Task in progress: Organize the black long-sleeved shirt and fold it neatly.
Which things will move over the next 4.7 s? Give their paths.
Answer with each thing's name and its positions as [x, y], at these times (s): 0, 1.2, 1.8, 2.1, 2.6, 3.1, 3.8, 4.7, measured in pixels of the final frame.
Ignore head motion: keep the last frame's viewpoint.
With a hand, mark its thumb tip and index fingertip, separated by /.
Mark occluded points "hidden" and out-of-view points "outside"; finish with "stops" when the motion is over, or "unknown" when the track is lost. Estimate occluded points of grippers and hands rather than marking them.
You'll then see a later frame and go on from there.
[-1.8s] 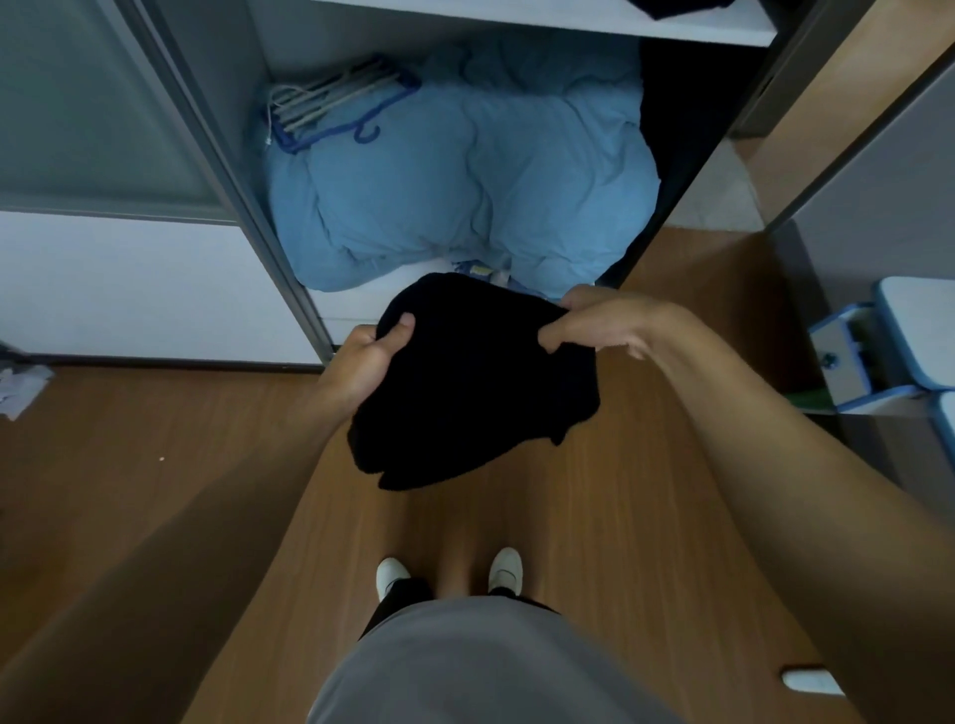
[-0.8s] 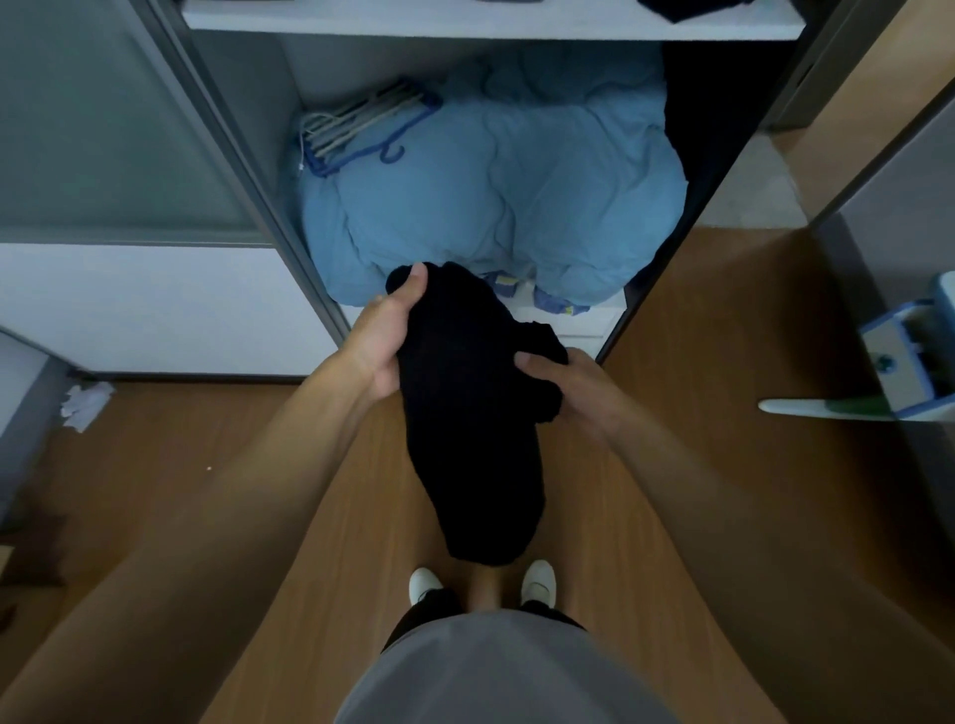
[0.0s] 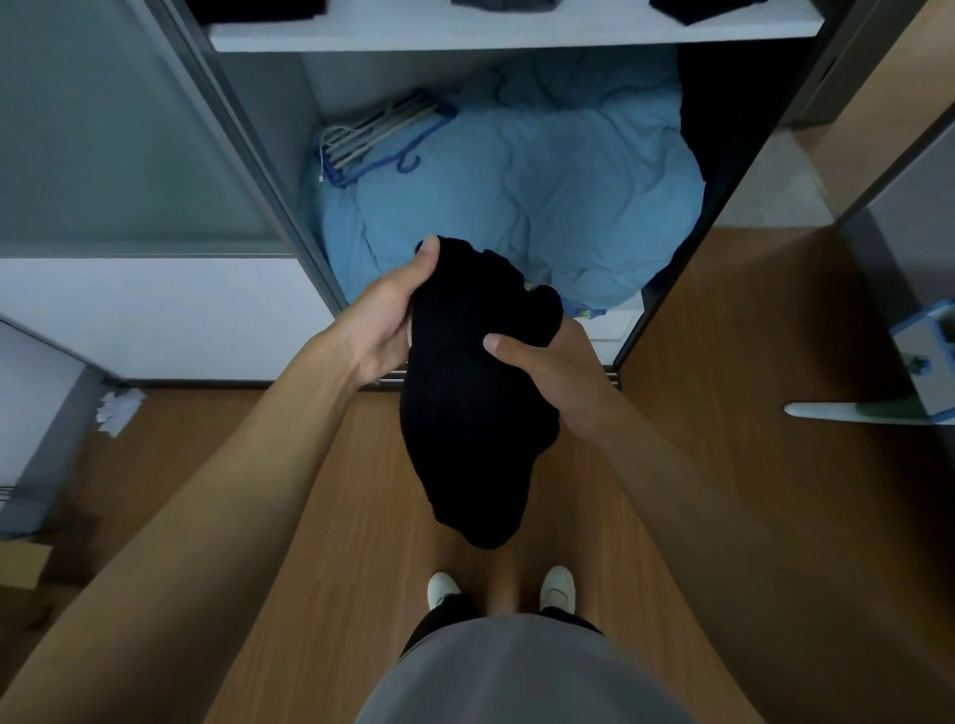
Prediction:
black long-sleeved shirt: [472, 388] [524, 422] [501, 386] [465, 388] [407, 397] [344, 404] [365, 377] [465, 441]
left hand: [441, 240]/[474, 271] [484, 357]/[509, 362] [440, 325]/[461, 328] [421, 311]/[442, 313] [328, 298]/[351, 305] [308, 413]/[346, 389] [318, 322]/[344, 325] [412, 409]/[387, 378]
right hand: [484, 341]/[496, 308] [545, 367]/[540, 358] [590, 333]/[594, 321] [512, 375]/[525, 327] [454, 345]/[457, 345] [405, 353]/[382, 355] [435, 383]/[435, 369] [523, 397]/[550, 358]

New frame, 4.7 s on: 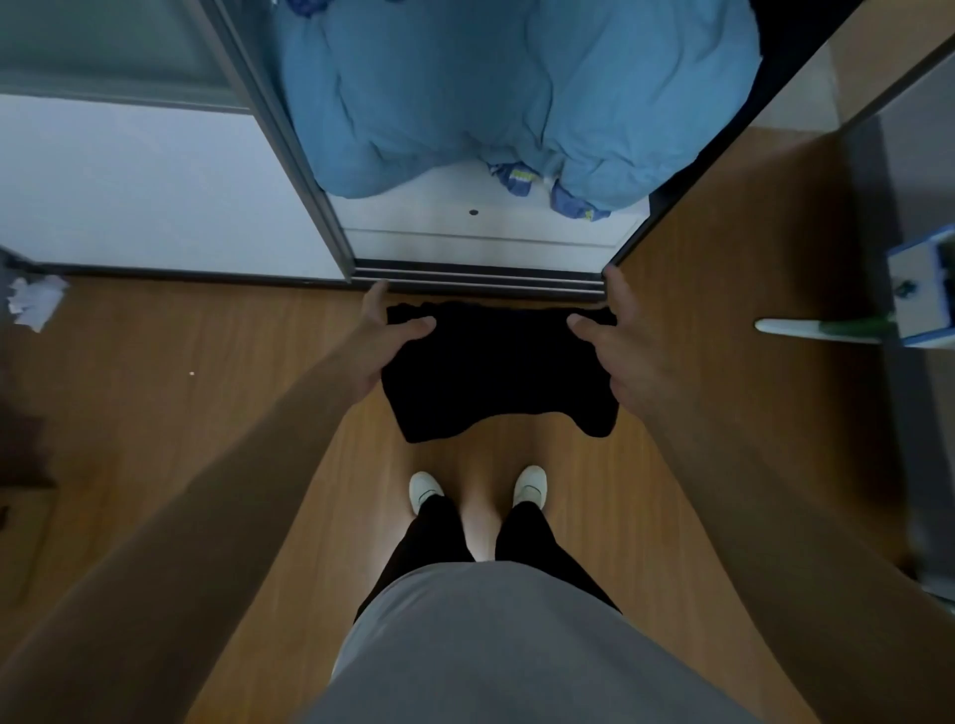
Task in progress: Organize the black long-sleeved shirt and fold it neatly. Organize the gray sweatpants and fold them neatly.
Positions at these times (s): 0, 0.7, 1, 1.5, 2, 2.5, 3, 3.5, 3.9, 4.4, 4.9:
black long-sleeved shirt: [500, 363] [586, 235] [610, 10] outside outside outside outside outside outside stops
left hand: [432, 323]/[395, 283] [504, 237]/[511, 171] outside outside outside outside outside outside outside outside outside
right hand: [567, 314]/[596, 268] [727, 213]/[696, 203] outside outside outside outside outside outside outside outside outside

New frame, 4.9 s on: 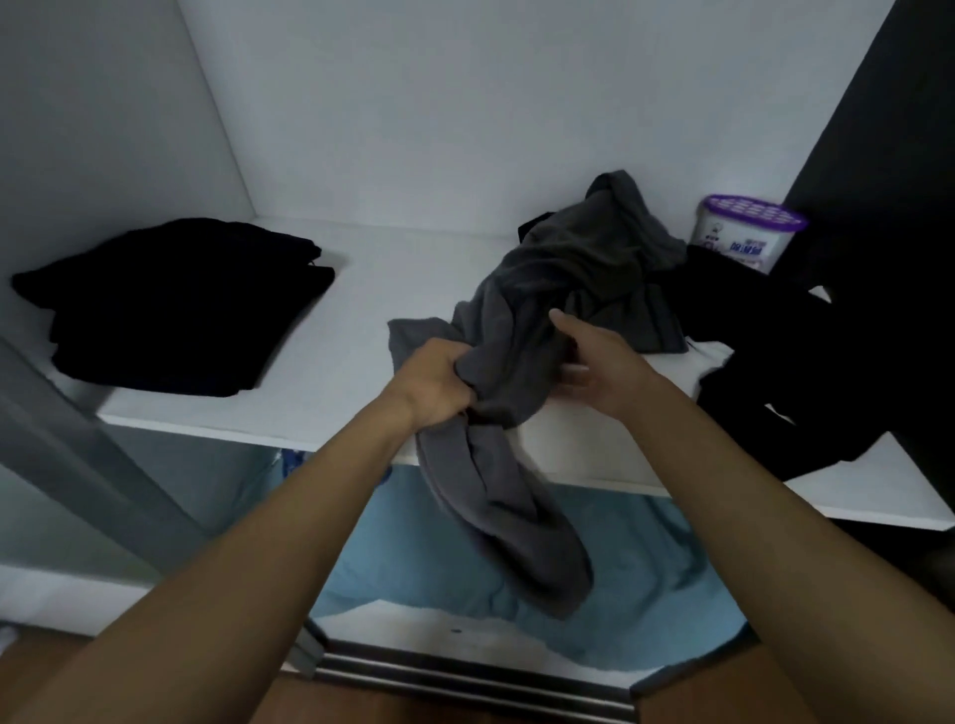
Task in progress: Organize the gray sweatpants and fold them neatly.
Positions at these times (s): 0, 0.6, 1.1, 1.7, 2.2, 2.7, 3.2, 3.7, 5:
gray sweatpants: [522, 336] [448, 462] [440, 590] outside outside outside outside outside outside
left hand: [460, 397]/[481, 394] [376, 464]/[422, 494] [387, 546]/[400, 527] outside outside outside outside outside outside
right hand: [543, 317]/[538, 333] [444, 562]/[418, 551] outside outside outside outside outside outside outside

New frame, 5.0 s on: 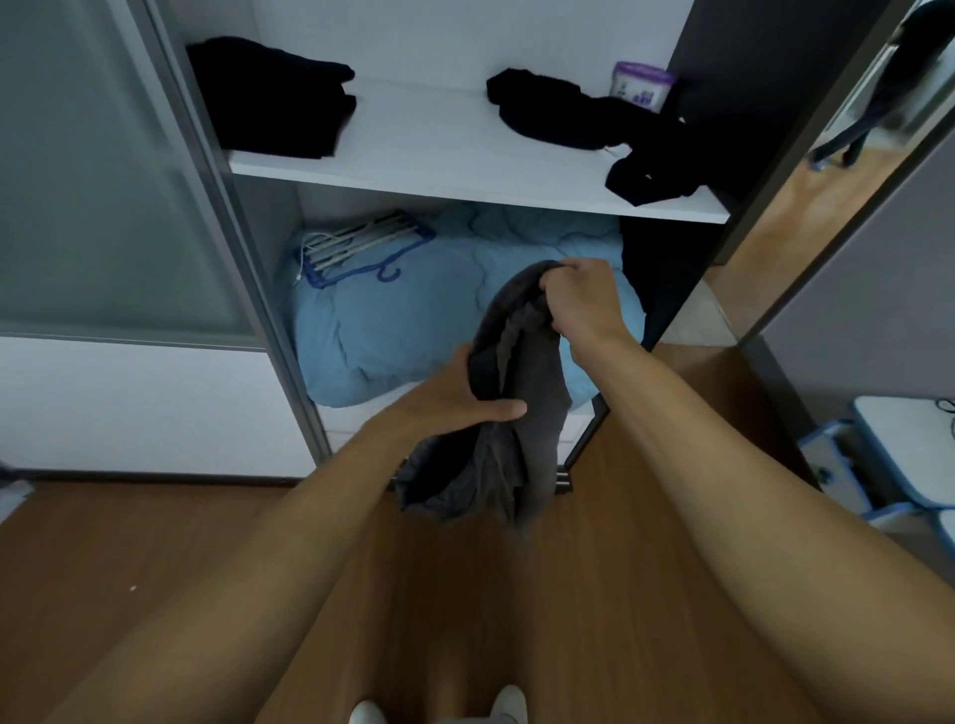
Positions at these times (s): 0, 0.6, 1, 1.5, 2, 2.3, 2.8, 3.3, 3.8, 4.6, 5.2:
gray sweatpants: [504, 425] [516, 426] [470, 455] [463, 420] [465, 424] [472, 433] [478, 428] [503, 412] [521, 407] [516, 455] [500, 477]
left hand: [525, 407]/[490, 350] [470, 405]/[460, 415] [436, 362]/[454, 365] [447, 344]/[464, 345] [447, 315]/[459, 320] [472, 319]/[470, 321] [415, 322]/[425, 339] [440, 336]/[435, 311] [501, 301]/[502, 285] [469, 372]/[489, 380] [452, 412]/[464, 425]
right hand: [555, 293]/[544, 287] [600, 304]/[575, 292] [563, 416]/[549, 404] [561, 382]/[560, 365] [513, 416]/[514, 434] [467, 407]/[485, 394] [528, 384]/[544, 375] [562, 319]/[556, 264] [599, 309]/[594, 286] [587, 341]/[558, 357] [541, 414]/[530, 412]

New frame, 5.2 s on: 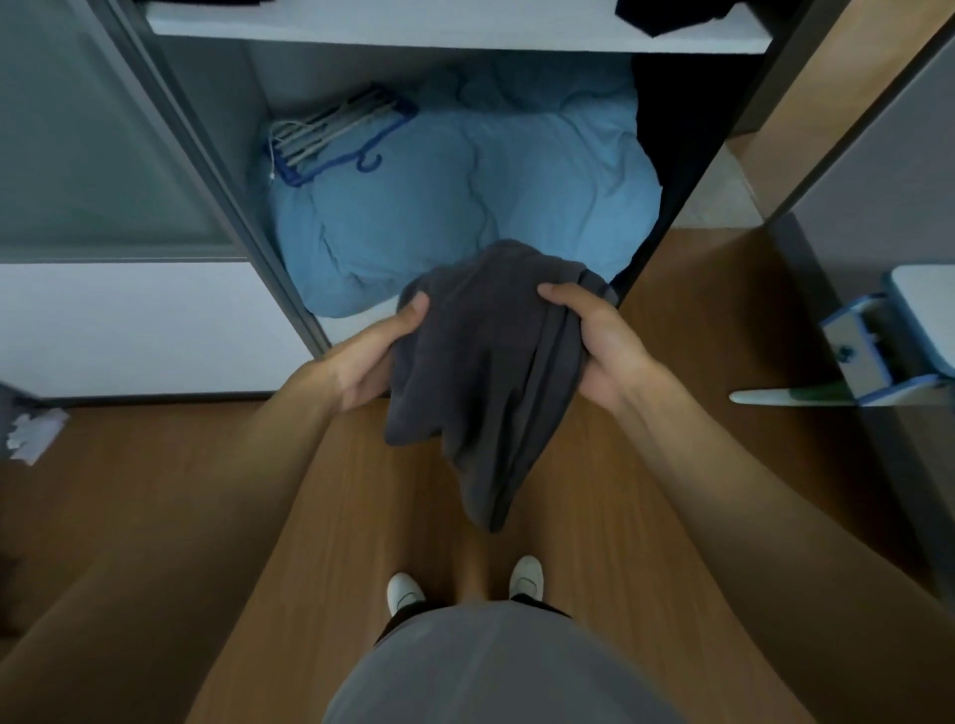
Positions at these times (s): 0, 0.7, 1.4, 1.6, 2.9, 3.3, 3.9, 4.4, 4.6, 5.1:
gray sweatpants: [492, 366] [489, 346] [458, 372] [460, 371] [465, 381] [488, 402] [469, 370] [471, 374] [477, 381] [460, 385]
left hand: [433, 298]/[452, 314] [450, 246]/[465, 253] [406, 281]/[425, 295] [354, 273]/[390, 289] [378, 313]/[417, 340] [447, 327]/[476, 344] [429, 284]/[453, 292] [415, 317]/[421, 315] [429, 315]/[426, 306] [435, 295]/[376, 267]
right hand: [534, 293]/[523, 295] [579, 290]/[539, 308] [507, 342]/[507, 320] [523, 320]/[516, 307] [506, 323]/[496, 322] [520, 321]/[501, 330] [513, 325]/[501, 319] [498, 304]/[484, 309] [502, 311]/[490, 325] [520, 333]/[522, 307]

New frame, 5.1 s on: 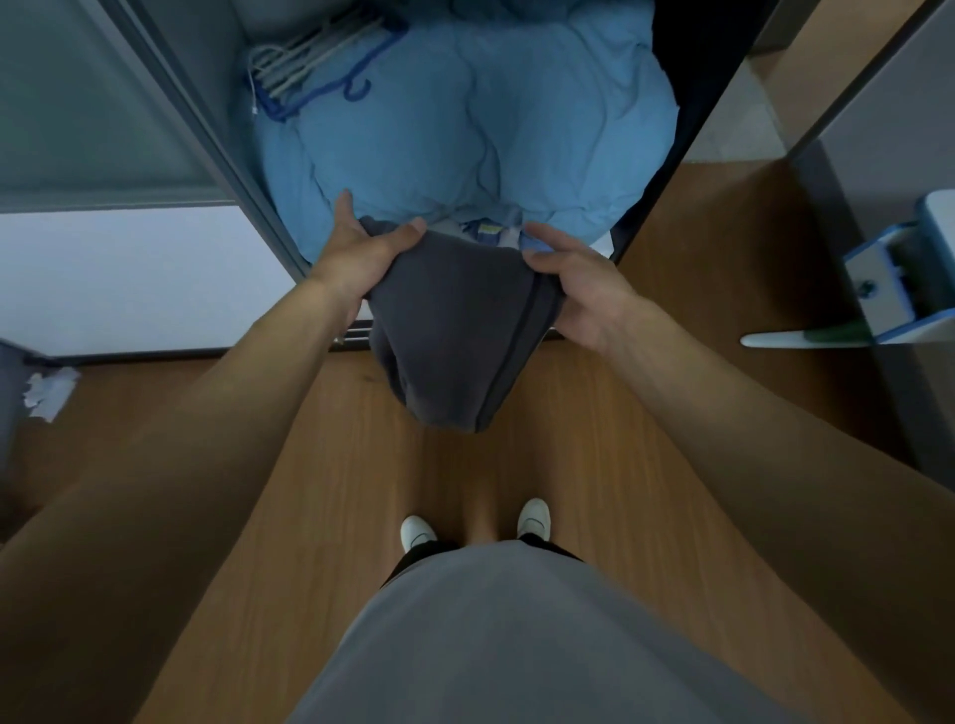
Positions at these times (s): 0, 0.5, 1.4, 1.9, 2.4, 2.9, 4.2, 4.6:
gray sweatpants: [460, 321] [455, 335] [457, 348] [445, 292] [440, 278] [468, 328] [399, 318] [363, 286]
left hand: [429, 222]/[366, 196] [430, 257]/[438, 234] [408, 331]/[408, 292] [396, 226]/[416, 211] [368, 210]/[366, 212] [432, 273]/[434, 274] [368, 335]/[305, 200] [326, 252]/[308, 185]
right hand: [522, 261]/[524, 236] [491, 325]/[491, 287] [481, 295]/[485, 302] [502, 272]/[499, 257] [461, 259]/[461, 237] [510, 216]/[487, 227] [419, 243]/[431, 229] [450, 202]/[466, 234]

